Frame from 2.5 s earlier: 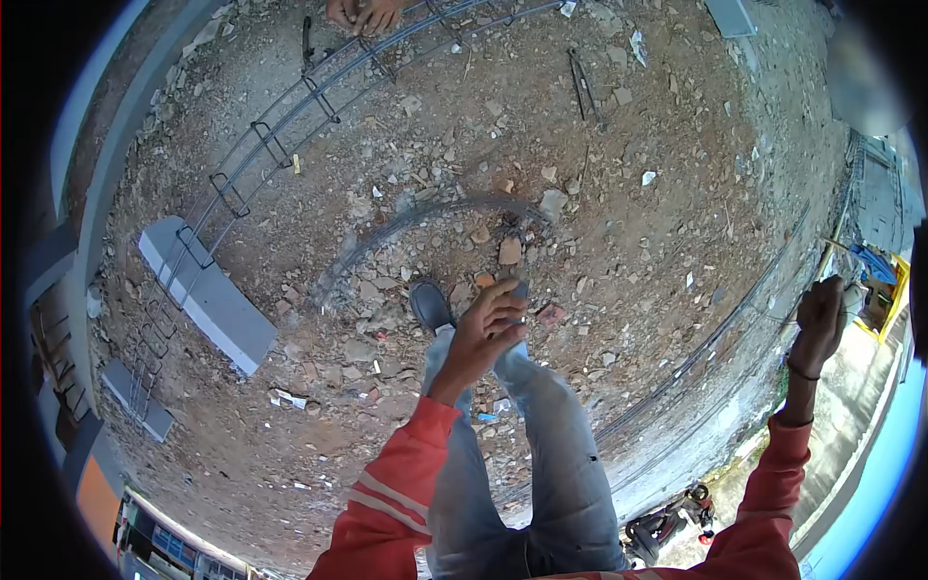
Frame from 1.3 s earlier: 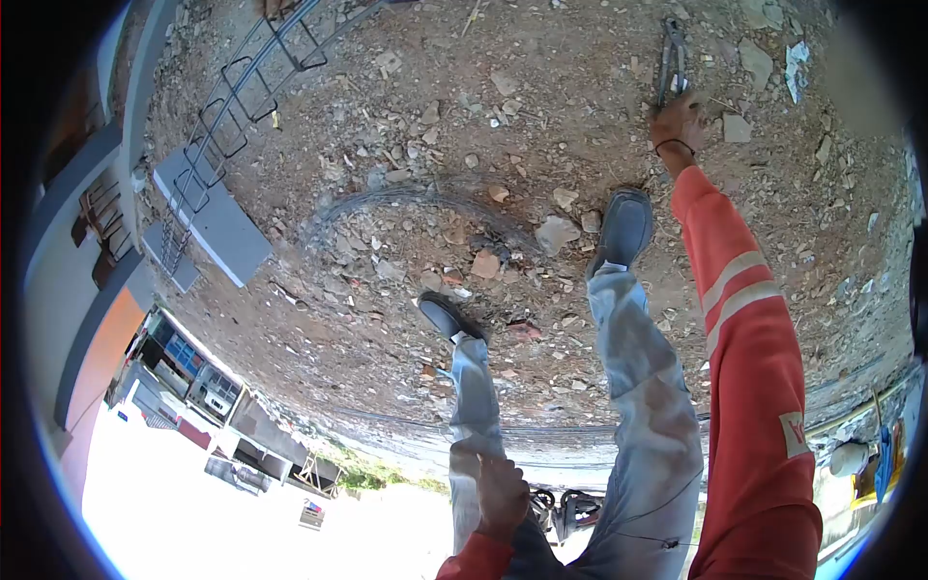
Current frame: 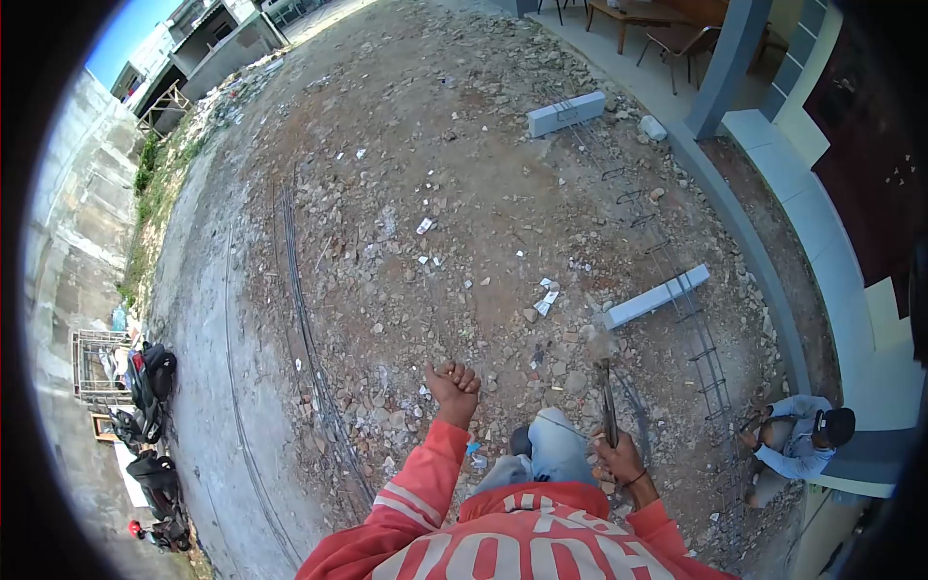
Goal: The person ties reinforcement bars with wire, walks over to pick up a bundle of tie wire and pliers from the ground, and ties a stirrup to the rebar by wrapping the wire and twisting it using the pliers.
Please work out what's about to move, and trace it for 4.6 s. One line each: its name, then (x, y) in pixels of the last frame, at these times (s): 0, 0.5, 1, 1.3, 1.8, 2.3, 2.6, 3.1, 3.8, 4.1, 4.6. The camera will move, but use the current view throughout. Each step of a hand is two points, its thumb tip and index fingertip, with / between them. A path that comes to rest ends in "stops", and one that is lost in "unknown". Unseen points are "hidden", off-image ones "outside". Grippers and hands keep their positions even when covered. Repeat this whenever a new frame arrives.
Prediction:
metal pliers: (608, 403) (535, 233) (501, 113) (517, 81) (515, 56) (514, 56) (507, 84) (519, 104) stops
left hand: (425, 361)/(448, 375) (372, 233)/(385, 230) (377, 179)/(379, 177) (400, 60)/(404, 60) (442, 29)/(445, 30) (483, 34)/(483, 36) (492, 60)/(492, 62) (503, 75)/(501, 76) stops
right hand: (596, 444)/(595, 443) (540, 249)/(546, 249) (500, 119)/(507, 120) (505, 85)/(506, 88) (504, 58)/(505, 60) (505, 57)/(505, 58) (501, 85)/(503, 86) (512, 104)/(518, 104) (495, 81)/(496, 83) (496, 77)/(494, 78) (502, 74)/(499, 76)

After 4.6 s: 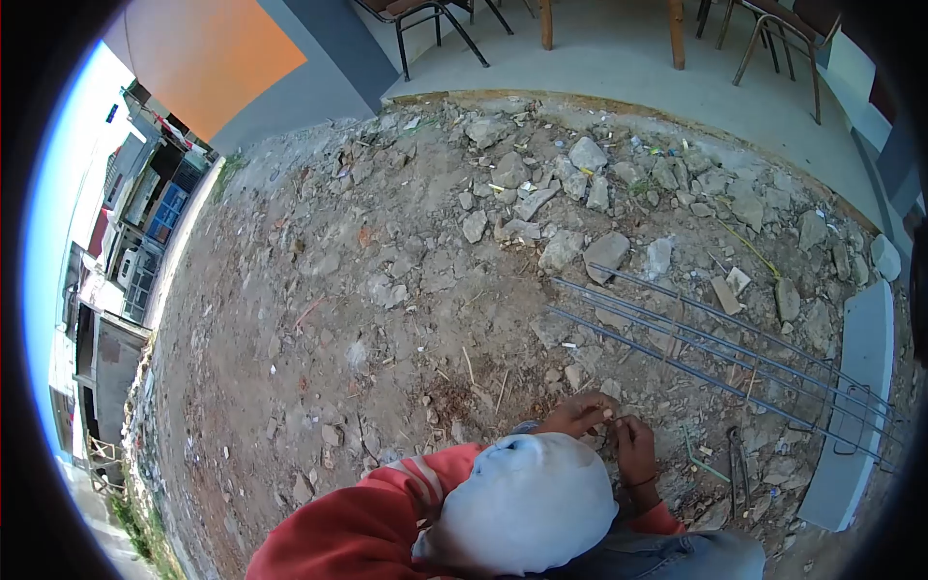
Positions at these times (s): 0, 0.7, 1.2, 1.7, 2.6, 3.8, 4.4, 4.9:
thin tie wire: (609, 418) (583, 416) (590, 348) (594, 246) (736, 267) (849, 241) (829, 230) (830, 243)
left hand: (607, 412)/(614, 410) (563, 355)/(563, 356) (445, 262)/(449, 285) (598, 247)/(599, 214) (774, 224)/(751, 209) (838, 164)/(854, 177) (814, 178)/(827, 176) (821, 207)/(822, 203)
right hand: (620, 420)/(614, 431) (596, 446)/(591, 444) (657, 504)/(658, 503) (734, 524)/(752, 495) (729, 317)/(707, 314) (860, 306)/(854, 303) (841, 278)/(833, 279) (838, 289)/(832, 291)

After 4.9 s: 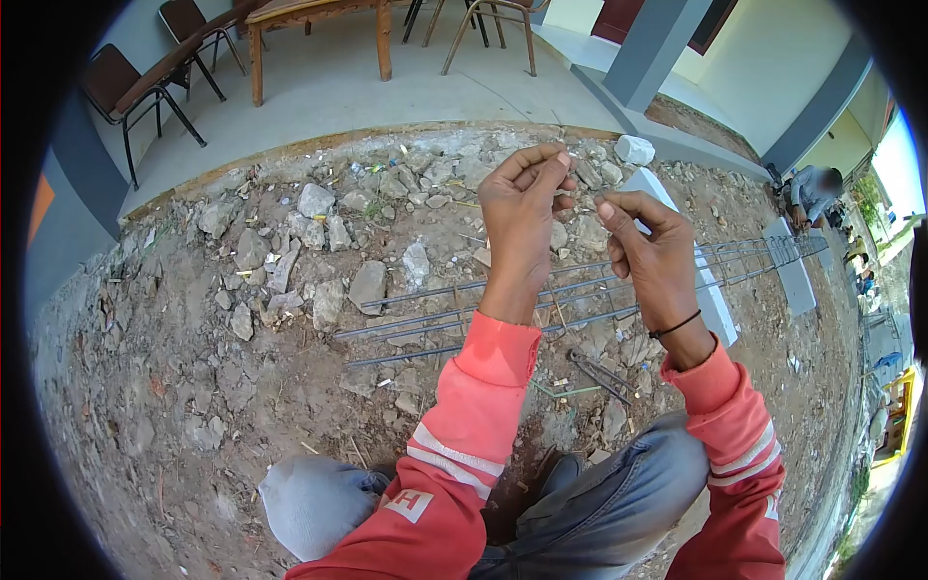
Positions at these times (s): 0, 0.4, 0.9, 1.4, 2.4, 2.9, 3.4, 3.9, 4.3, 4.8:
thin tie wire: (580, 180) (637, 197) (571, 170) (561, 164) (579, 184) (604, 197) (614, 245) (601, 301) (599, 342) (654, 362)
left hand: (562, 156)/(561, 152) (633, 203)/(630, 202) (534, 129)/(518, 124) (519, 118)/(533, 114) (563, 144)/(579, 145) (595, 163)/(618, 172) (507, 120)/(522, 118) (496, 160)/(510, 153) (475, 162)/(484, 156) (649, 345)/(655, 353)
right hand: (603, 210)/(598, 214) (643, 183)/(633, 188) (609, 206)/(602, 211) (603, 208)/(594, 213) (596, 207)/(587, 211) (607, 196)/(594, 209) (738, 351)/(712, 339) (689, 399)/(671, 412) (671, 478)/(669, 484) (677, 433)/(684, 416)

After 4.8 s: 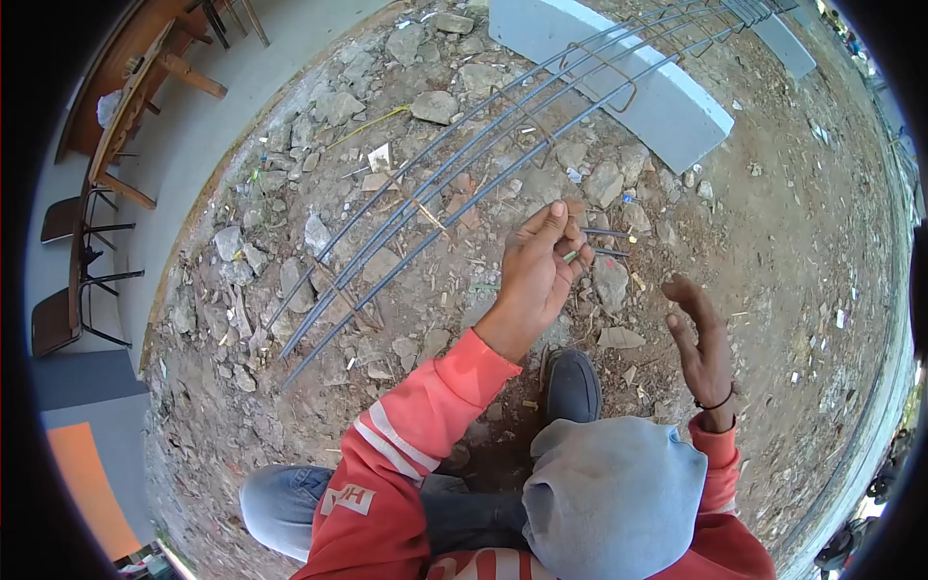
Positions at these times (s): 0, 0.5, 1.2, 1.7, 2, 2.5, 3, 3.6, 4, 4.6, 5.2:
thin tie wire: (580, 225) (531, 246) (518, 235) (449, 233) (412, 223) (485, 269) (434, 262) (445, 216) (417, 234) (413, 200) (429, 218)
left hand: (555, 205)/(578, 208) (499, 186)/(523, 183) (479, 169)/(502, 168) (359, 153)/(380, 147) (260, 156)/(278, 146) (340, 154)/(358, 150) (339, 156)/(360, 153) (307, 150)/(333, 139) (276, 157)/(298, 143) (260, 163)/(279, 151) (273, 156)/(293, 144)
right hand: (671, 315)/(676, 284) (555, 296)/(534, 295) (558, 286)/(536, 294) (549, 316)/(531, 318) (627, 296)/(611, 298) (644, 402)/(630, 382) (521, 366)/(517, 369) (625, 321)/(610, 347) (581, 357)/(575, 373) (653, 251)/(638, 256) (594, 294)/(603, 298)

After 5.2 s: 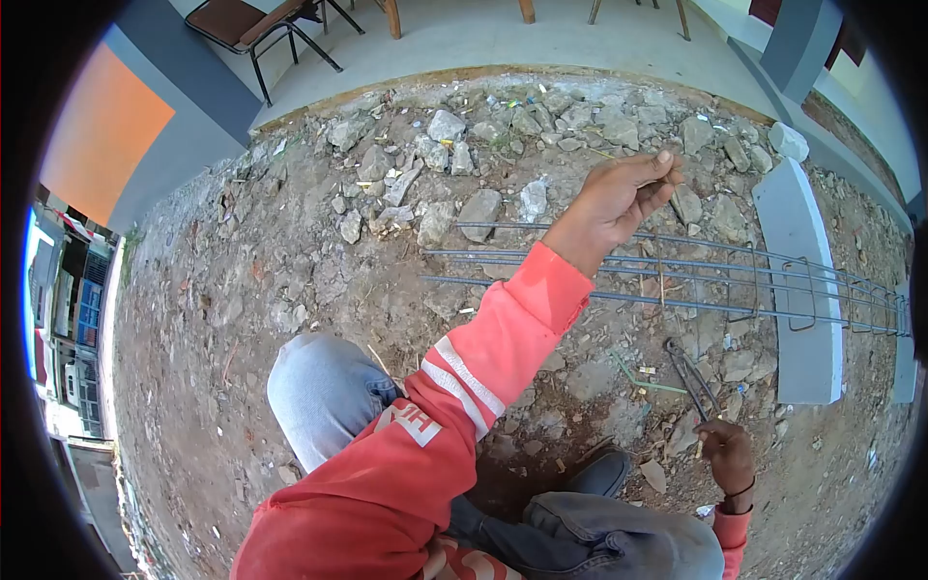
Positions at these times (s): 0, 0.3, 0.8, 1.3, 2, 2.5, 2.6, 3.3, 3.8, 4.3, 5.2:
thin tie wire: (690, 297) (712, 284) (708, 288) (795, 421) (725, 411) (619, 378) (631, 368) (632, 425) (652, 383) (572, 357) (604, 354)
left hand: (665, 155)/(674, 162) (632, 139)/(644, 147) (636, 138)/(647, 146) (787, 421)/(785, 407) (715, 393)/(698, 403) (557, 334)/(566, 324) (546, 343)/(554, 330) (584, 356)/(592, 345) (617, 373)/(637, 348) (316, 217)/(294, 150) (399, 206)/(372, 145)
right hand: (703, 432)/(701, 439) (777, 428)/(767, 428) (775, 436)/(765, 439) (852, 412)/(851, 395) (729, 467)/(755, 452) (718, 489)/(708, 497) (766, 433)/(754, 450) (670, 534)/(664, 542) (653, 406)/(649, 396) (571, 378)/(562, 381) (607, 363)/(592, 384)

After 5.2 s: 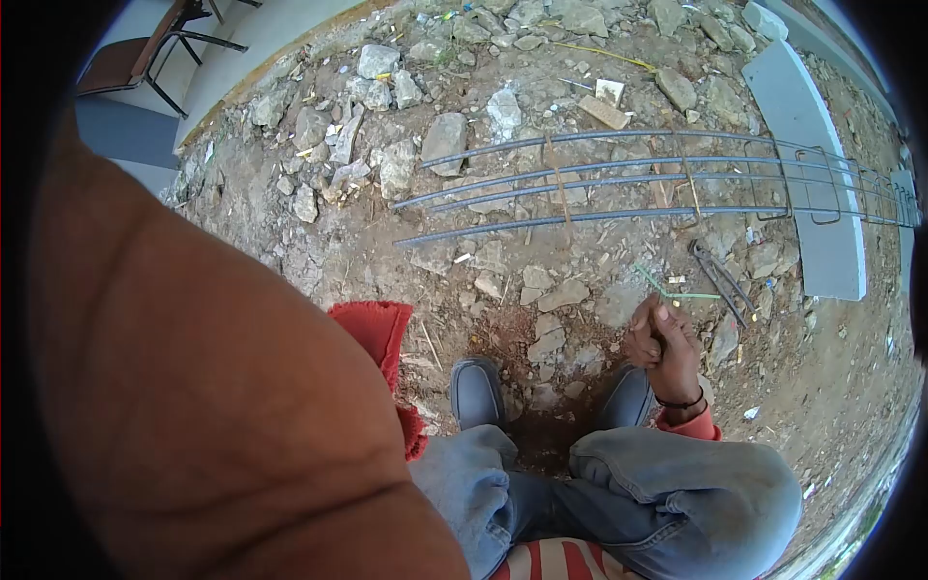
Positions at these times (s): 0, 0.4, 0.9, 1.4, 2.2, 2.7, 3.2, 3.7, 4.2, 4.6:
thin tie wire: (652, 294) (596, 255) (569, 225) (613, 249) (606, 322) (576, 306) (573, 275) (570, 264) (573, 260) (575, 254)
long steel rebar rod: (667, 212) (667, 212) (667, 212) (669, 213) (673, 233) stops
left hand: (255, 319)/(106, 159) (237, 277)/(129, 174) (223, 83)/(146, 44) (571, 218)/(549, 204) (571, 247)/(557, 240) (574, 250)/(549, 243) (575, 250)/(540, 232) (575, 250)/(557, 244) (577, 250)/(562, 245) (573, 246)/(566, 238)
right hand: (659, 306)/(645, 333) (601, 259)/(605, 248) (570, 232)/(580, 231) (633, 263)/(607, 250) (622, 331)/(601, 317) (584, 316)/(568, 304) (576, 278)/(560, 276) (571, 272)/(565, 269) (572, 262)/(572, 274) (578, 272)/(575, 272)

